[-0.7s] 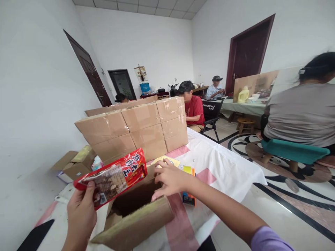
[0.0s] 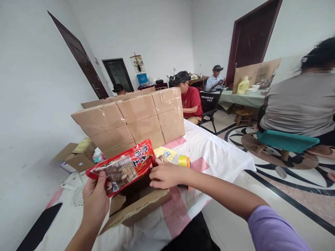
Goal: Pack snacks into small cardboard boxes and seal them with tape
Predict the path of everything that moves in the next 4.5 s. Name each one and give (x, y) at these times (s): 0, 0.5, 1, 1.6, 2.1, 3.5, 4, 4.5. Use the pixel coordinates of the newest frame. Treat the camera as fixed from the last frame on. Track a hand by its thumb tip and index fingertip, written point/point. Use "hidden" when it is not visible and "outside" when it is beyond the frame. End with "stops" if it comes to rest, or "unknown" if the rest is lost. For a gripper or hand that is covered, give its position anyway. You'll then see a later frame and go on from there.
small taped cardboard box: (137, 200) (138, 195) (138, 195) (140, 189) (138, 190) (140, 189) (134, 196) (134, 196)
orange and blue tape dispenser: (184, 167) (184, 167) (184, 167) (184, 167) (184, 167) (182, 173) (177, 187) (188, 168)
red snack packet: (123, 168) (145, 171) (134, 186) (149, 182) (149, 182) hidden hidden hidden
left hand: (106, 170)/(107, 167) (131, 189)/(136, 186) (118, 190)/(116, 197) (130, 197)/(137, 189) (107, 227)/(116, 206) (144, 191)/(140, 176) (173, 203)/(175, 201) (180, 225)/(185, 233)
right hand: (151, 188)/(158, 184) (158, 175)/(164, 175) (159, 176)/(162, 174) (157, 174)/(160, 161) (157, 178)/(150, 176) (177, 171)/(179, 169) (180, 178)/(180, 188) (195, 156)/(187, 162)

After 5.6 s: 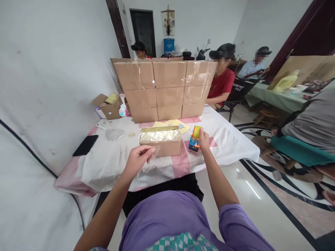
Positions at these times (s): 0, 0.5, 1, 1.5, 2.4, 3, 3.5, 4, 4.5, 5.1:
small taped cardboard box: (161, 141) (161, 141) (161, 141) (161, 141) (161, 139) (161, 138) (161, 136) (161, 136) (159, 135) (156, 131)
strip of clear tape: (162, 150) (162, 147) (158, 132) (158, 134) (162, 133) hidden hidden hidden hidden hidden
small white and blue sticker: hidden hidden hidden hidden hidden hidden hidden (181, 120) (184, 115) (169, 128)
left hand: (154, 149)/(155, 151) (158, 146)/(158, 148) (159, 143)/(154, 133) (159, 136)/(153, 129) (159, 145)/(161, 138) (160, 148)/(161, 143) (160, 145)/(160, 141) (160, 145)/(160, 141) (157, 144)/(158, 139) (155, 141)/(155, 135)
right hand: (201, 126)/(197, 135) (169, 152)/(169, 140) (159, 123)/(161, 128) (160, 124)/(161, 127) (160, 124)/(167, 126) (185, 122)/(186, 121) (182, 126)/(180, 126) (181, 121)/(181, 122) (183, 113)/(184, 116) (169, 124)/(169, 127)

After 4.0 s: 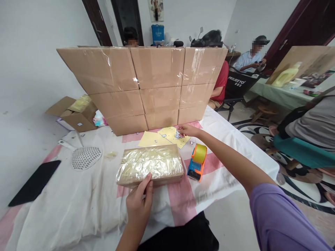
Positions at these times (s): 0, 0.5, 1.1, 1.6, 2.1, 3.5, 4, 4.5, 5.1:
small taped cardboard box: (151, 166) (148, 165) (142, 166) (142, 166) (142, 166) (146, 161) (145, 159) (146, 165) (206, 131)
small white and blue sticker: (178, 132) (187, 139) (163, 184) (137, 201) (138, 198) (169, 168) hidden hidden hidden
left hand: (150, 184)/(150, 175) (145, 182)/(146, 174) (138, 192)/(138, 183) (139, 212)/(132, 203) (134, 206)/(134, 207) (137, 159)/(136, 148) (137, 159)/(135, 148) (134, 164)/(134, 151) (119, 172)/(122, 169)
right hand: (178, 133)/(178, 134) (185, 138)/(185, 139) (160, 179)/(162, 179) (131, 195)/(136, 196) (135, 199)/(137, 202) (169, 171)/(169, 167) (169, 181)/(166, 167) (161, 194)/(178, 162) (208, 169)/(240, 144)

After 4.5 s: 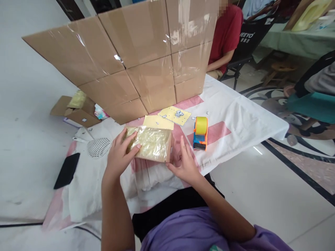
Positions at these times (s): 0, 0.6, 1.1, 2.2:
small taped cardboard box: (149, 144) (202, 99) (225, 87) (189, 90)
small white, pink and teal container: (100, 112) (100, 112) (100, 112) (93, 108)
left hand: (138, 144)/(136, 133) (127, 152)/(129, 150) (136, 153)/(136, 157) (72, 123)/(66, 119)
right hand: (167, 165)/(179, 137) (207, 136)/(241, 106) (219, 103)/(247, 90) (87, 120)/(87, 111)

